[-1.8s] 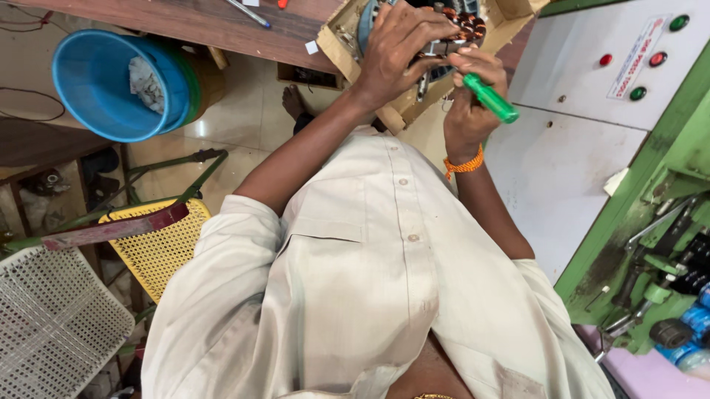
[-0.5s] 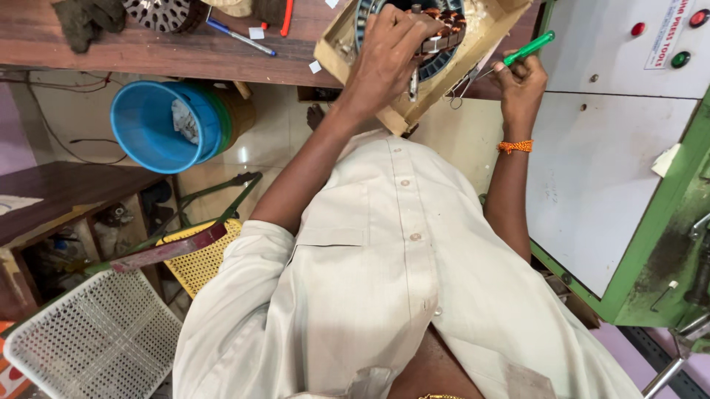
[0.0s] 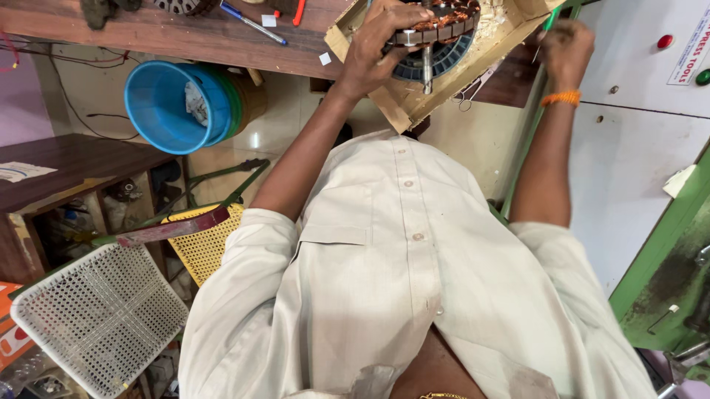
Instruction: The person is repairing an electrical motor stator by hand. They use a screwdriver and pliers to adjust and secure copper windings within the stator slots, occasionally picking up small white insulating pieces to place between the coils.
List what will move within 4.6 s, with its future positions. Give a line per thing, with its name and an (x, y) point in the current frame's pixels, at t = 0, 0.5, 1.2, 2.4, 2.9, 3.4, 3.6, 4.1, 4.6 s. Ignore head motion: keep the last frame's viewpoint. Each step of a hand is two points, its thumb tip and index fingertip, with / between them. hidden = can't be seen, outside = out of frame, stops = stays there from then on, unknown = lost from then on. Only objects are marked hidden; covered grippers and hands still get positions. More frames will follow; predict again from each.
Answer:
copper-wound stator with shaft: (434, 27) (429, 31) (410, 8) stops
steel scissors: (478, 85) (478, 85) (484, 83) (504, 117) (498, 94) (411, 54) (408, 51) (419, 41) (420, 24)
left hand: (411, 47)/(422, 15) (425, 61)/outside (281, 63)/(274, 48) outside outside outside outside outside outside

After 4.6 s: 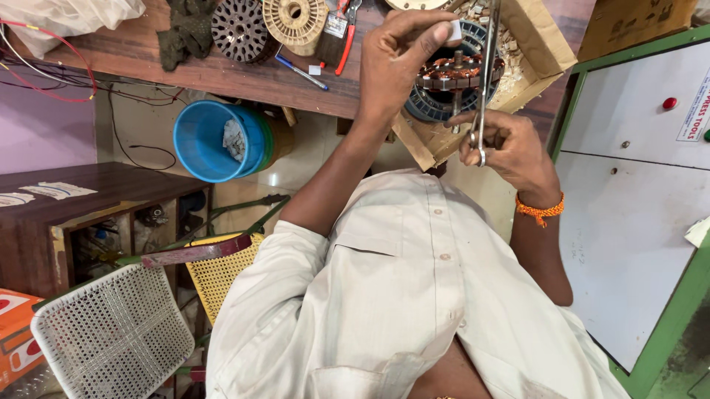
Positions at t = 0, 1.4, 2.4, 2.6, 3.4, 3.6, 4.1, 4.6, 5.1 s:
steel scissors: (486, 80) (591, 64) (629, 66) stops
small white insulating piece: (454, 31) (432, 15) (479, 94) (478, 93) (498, 92) (491, 91) (504, 85) (522, 84) (500, 99)
left hand: (445, 33)/(447, 11) (426, 15)/(429, 9) (477, 95)/(470, 88) (470, 97)/(463, 95) (487, 93)/(486, 89) (482, 93)/(479, 86) (495, 92)/(495, 80) (512, 94)/(513, 82) (489, 103)/(488, 94)
right hand: (459, 162)/(455, 127) (550, 103)/(536, 91) (491, 101)/(492, 78) (482, 95)/(483, 79) (508, 88)/(513, 85) (500, 88)/(506, 78) (501, 81)/(499, 77) (530, 91)/(526, 71) (509, 101)/(517, 92)

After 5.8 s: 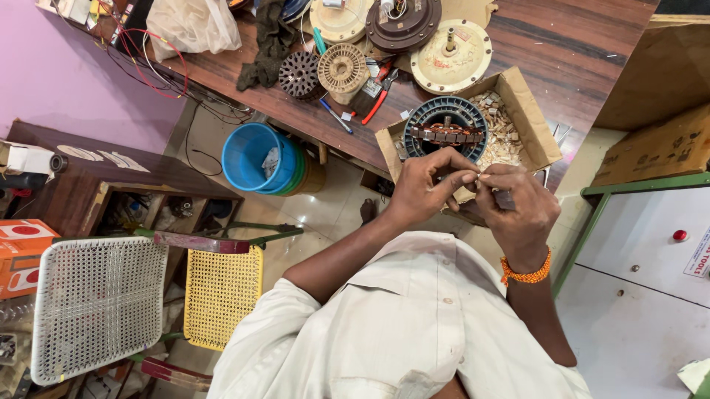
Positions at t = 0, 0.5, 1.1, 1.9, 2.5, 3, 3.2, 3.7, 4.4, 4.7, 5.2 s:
copper-wound stator with shaft: (447, 135) (447, 135) (447, 135) (447, 135) (447, 136) (446, 127) (446, 125) (454, 124) stops
small white insulating piece: (478, 175) (479, 162) (472, 159) (477, 196) (491, 153) (468, 137) (458, 143) (472, 138) (490, 122) (473, 123) (468, 120)
left hand: (471, 174)/(474, 171) (470, 163)/(467, 154) (462, 165)/(464, 149) (473, 203)/(470, 189) (442, 145)/(437, 123) (449, 134)/(438, 111) (451, 133)/(441, 108) (458, 130)/(467, 97) (463, 132)/(461, 108) (461, 133)/(459, 109) (460, 133)/(465, 106)
right hand: (481, 180)/(490, 178) (484, 164)/(489, 155) (471, 160)/(479, 152) (484, 196)/(486, 196) (494, 148)/(496, 146) (476, 133)/(477, 131) (464, 140)/(465, 141) (475, 137)/(479, 137) (492, 122)/(497, 120) (484, 124)/(483, 122) (476, 121)/(477, 117)

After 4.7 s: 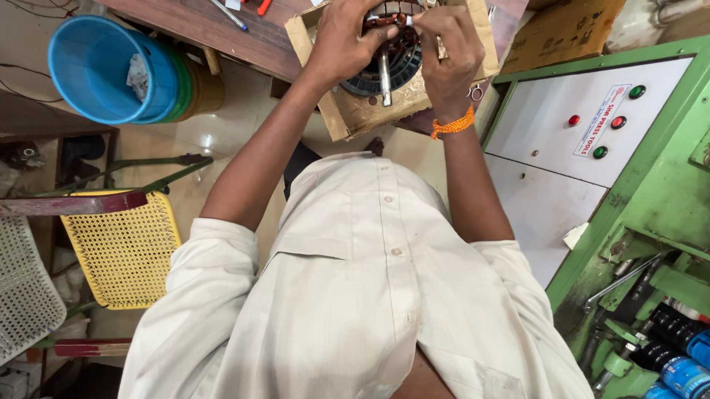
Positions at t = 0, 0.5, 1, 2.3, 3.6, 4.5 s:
copper-wound stator with shaft: (388, 20) (383, 20) (377, 22) (384, 28) (386, 45) (383, 51)
small white insulating piece: (409, 20) (404, 16) (399, 20) (397, 17) (406, 54) (393, 72)
left hand: (391, 31)/outside (392, 32)/outside (386, 25)/(388, 1) (391, 28)/(383, 17) (388, 58)/(403, 32) (397, 80)/(381, 46)
right hand: (421, 20)/(421, 18) (413, 18)/(415, 12) (404, 21)/(411, 14) (414, 23)/(407, 17) (402, 60)/(439, 20) (391, 74)/(403, 39)

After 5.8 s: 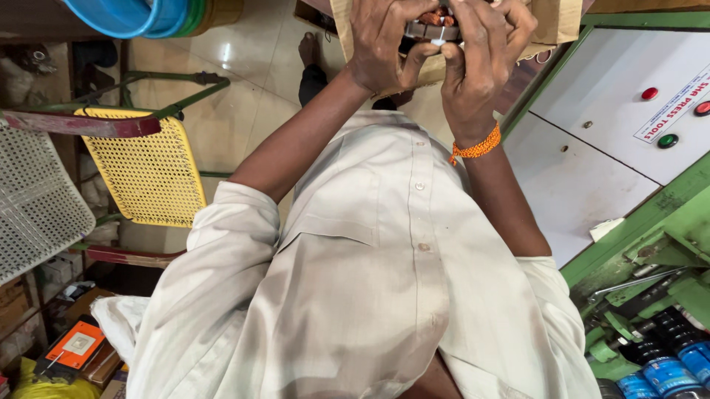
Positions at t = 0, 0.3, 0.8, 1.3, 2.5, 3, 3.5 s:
copper-wound stator with shaft: (433, 24) (424, 15) (429, 17) (444, 11) (423, 14) outside outside
small white insulating piece: (438, 41) (429, 30) (428, 33) (441, 25) hidden hidden hidden
left hand: (440, 46)/(427, 7) (433, 42)/outside (430, 35)/outside (435, 37)/outside (396, 21)/outside unknown
right hand: (440, 47)/outside (426, 35)/outside (428, 33)/outside (442, 31)/outside (549, 56)/(547, 43) (555, 66)/(542, 63) (549, 97)/(540, 94)

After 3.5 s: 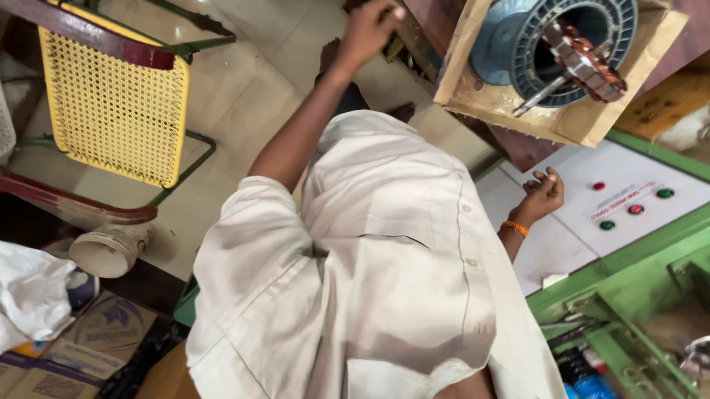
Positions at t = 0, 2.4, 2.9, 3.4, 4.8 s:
steel scissors: hidden hidden hidden (530, 140) (484, 103)
small white insulating piece: hidden hidden outside hidden (501, 64)
right hand: (553, 174)/(545, 169) (431, 187)/(428, 183) unknown

